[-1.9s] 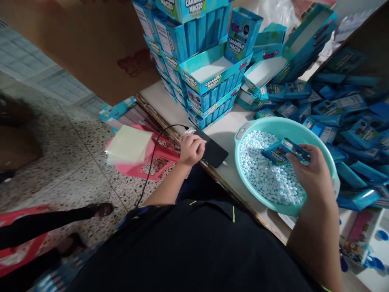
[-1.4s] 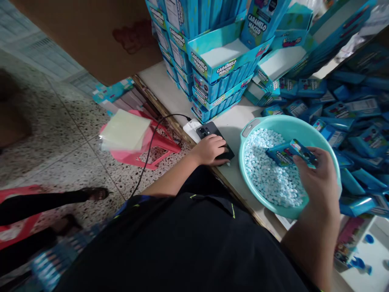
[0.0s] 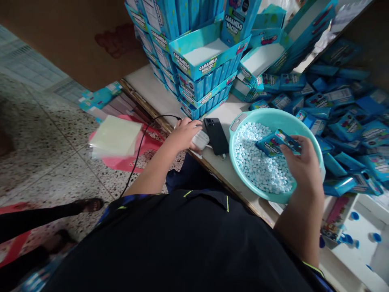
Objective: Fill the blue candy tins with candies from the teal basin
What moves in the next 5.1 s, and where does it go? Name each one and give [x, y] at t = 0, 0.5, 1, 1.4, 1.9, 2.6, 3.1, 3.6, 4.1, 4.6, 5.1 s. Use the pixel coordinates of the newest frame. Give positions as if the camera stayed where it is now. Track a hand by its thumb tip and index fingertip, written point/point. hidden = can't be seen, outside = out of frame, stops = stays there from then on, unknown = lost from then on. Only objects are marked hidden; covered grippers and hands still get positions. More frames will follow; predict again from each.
blue candy tin: [277, 144] [276, 142] [278, 142] [279, 143] [278, 144] [276, 142] [280, 136] [273, 121] [270, 127] [273, 131] outside
black smartphone: [216, 135] [216, 135] [216, 135] [216, 135] [216, 132] [213, 130] [212, 125] [211, 120] stops
white power bank: [196, 136] [198, 139] [196, 134] [194, 131] [192, 128] stops
left hand: [199, 150]/[203, 132] [203, 149]/[198, 139] [209, 144]/[196, 140] [215, 135]/[210, 137] [230, 148]/[230, 145] [225, 150]/[228, 144] [249, 126]/[254, 111] [276, 126]/[275, 110] [276, 134]/[277, 118] [275, 136]/[276, 117] [264, 161]/[264, 151]
right hand: [280, 146]/[289, 138] [279, 143]/[287, 137] [281, 145]/[289, 136] [282, 145]/[290, 137] [282, 145]/[290, 136] [278, 146]/[289, 138] [279, 141]/[304, 126] [283, 131]/[279, 132] [270, 140]/[273, 138] [274, 138]/[276, 134] outside

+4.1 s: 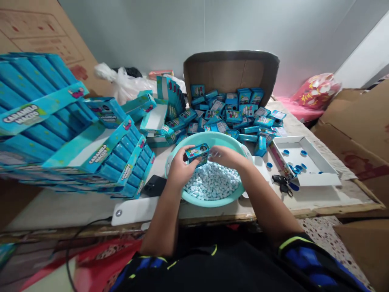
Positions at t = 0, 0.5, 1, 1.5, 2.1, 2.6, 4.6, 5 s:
blue candy tin: [198, 154] [200, 156] [278, 131] [265, 157] [268, 157] [268, 157] [199, 133] [198, 143]
left hand: [201, 157]/[195, 147] [202, 158]/[193, 147] [214, 179]/[212, 171] [214, 178]/[212, 175] [215, 174]/[215, 175] [214, 173]/[213, 172] [182, 139]/[191, 143] [192, 142]/[198, 146]
right hand: [208, 161]/[208, 157] [204, 159]/[204, 155] [271, 139]/[276, 127] [268, 163]/[274, 152] [277, 169]/[276, 157] [292, 169]/[282, 160] [202, 141]/[192, 130] [202, 150]/[191, 140]

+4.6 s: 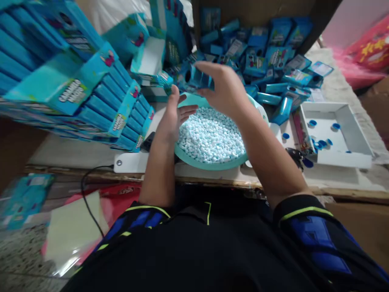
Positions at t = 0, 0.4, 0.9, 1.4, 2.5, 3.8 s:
blue candy tin: [199, 78] [198, 95] [187, 82] [212, 74] [238, 62] [232, 65]
left hand: [175, 84]/[190, 95] [188, 88]/[198, 99] [178, 85]/[182, 80] [195, 71]/[203, 65] [196, 76]/[209, 75] [195, 68]/[217, 59]
right hand: [202, 91]/[189, 72] [203, 104]/[189, 89] [194, 96]/[195, 65] [207, 56]/[218, 56] [235, 47]/[235, 49] [234, 48]/[238, 53]

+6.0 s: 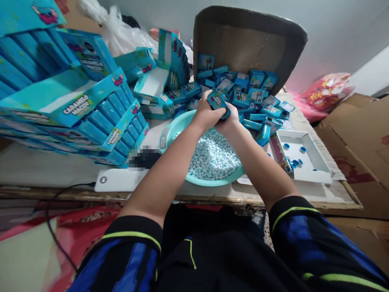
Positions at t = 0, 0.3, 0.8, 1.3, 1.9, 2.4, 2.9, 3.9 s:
blue candy tin: [219, 105] [217, 103] [206, 100] [212, 94] [289, 125] [265, 148] [265, 148] [266, 145]
left hand: [221, 111]/[216, 90] [221, 107]/[216, 96] [212, 98]/[202, 90] [222, 92]/[214, 85] [245, 121]/[242, 111] [224, 153]/[223, 140] [233, 149]/[226, 143] [225, 147]/[225, 143]
right hand: [222, 99]/[216, 101] [221, 99]/[215, 101] [213, 98]/[213, 99] [215, 113]/[212, 90] [281, 133]/[289, 121] [273, 159]/[280, 148] [293, 169]/[290, 166] [263, 152]/[267, 145]

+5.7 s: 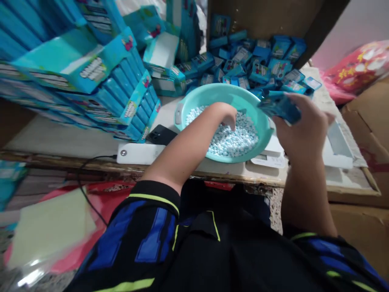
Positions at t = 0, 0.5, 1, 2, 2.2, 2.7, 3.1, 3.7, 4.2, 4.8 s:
blue candy tin: [278, 106] [281, 118] [283, 127] stops

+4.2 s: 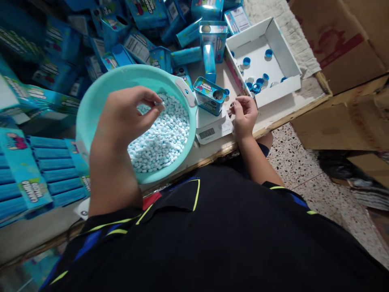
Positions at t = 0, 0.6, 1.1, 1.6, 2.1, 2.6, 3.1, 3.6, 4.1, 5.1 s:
blue candy tin: [209, 96] [210, 97] [173, 78] [180, 80] [218, 92] [214, 96] [214, 96] [214, 96] [211, 104] outside
left hand: [163, 107]/[160, 104] [171, 119]/[167, 118] [170, 118]/[167, 114] [166, 116]/[151, 90] [179, 135]/[171, 122] [175, 137]/[170, 132] [173, 133]/[174, 130] [169, 132]/[173, 129] [170, 124]/[171, 104] unknown
right hand: [236, 102]/[233, 100] [210, 118]/[216, 92] [181, 100]/[163, 80] [190, 101]/[182, 69] [217, 107]/[227, 86] [243, 111]/[250, 94] [248, 104]/[247, 101] [245, 111]/[245, 107] [215, 113]/[220, 94] [144, 133]/[134, 119]

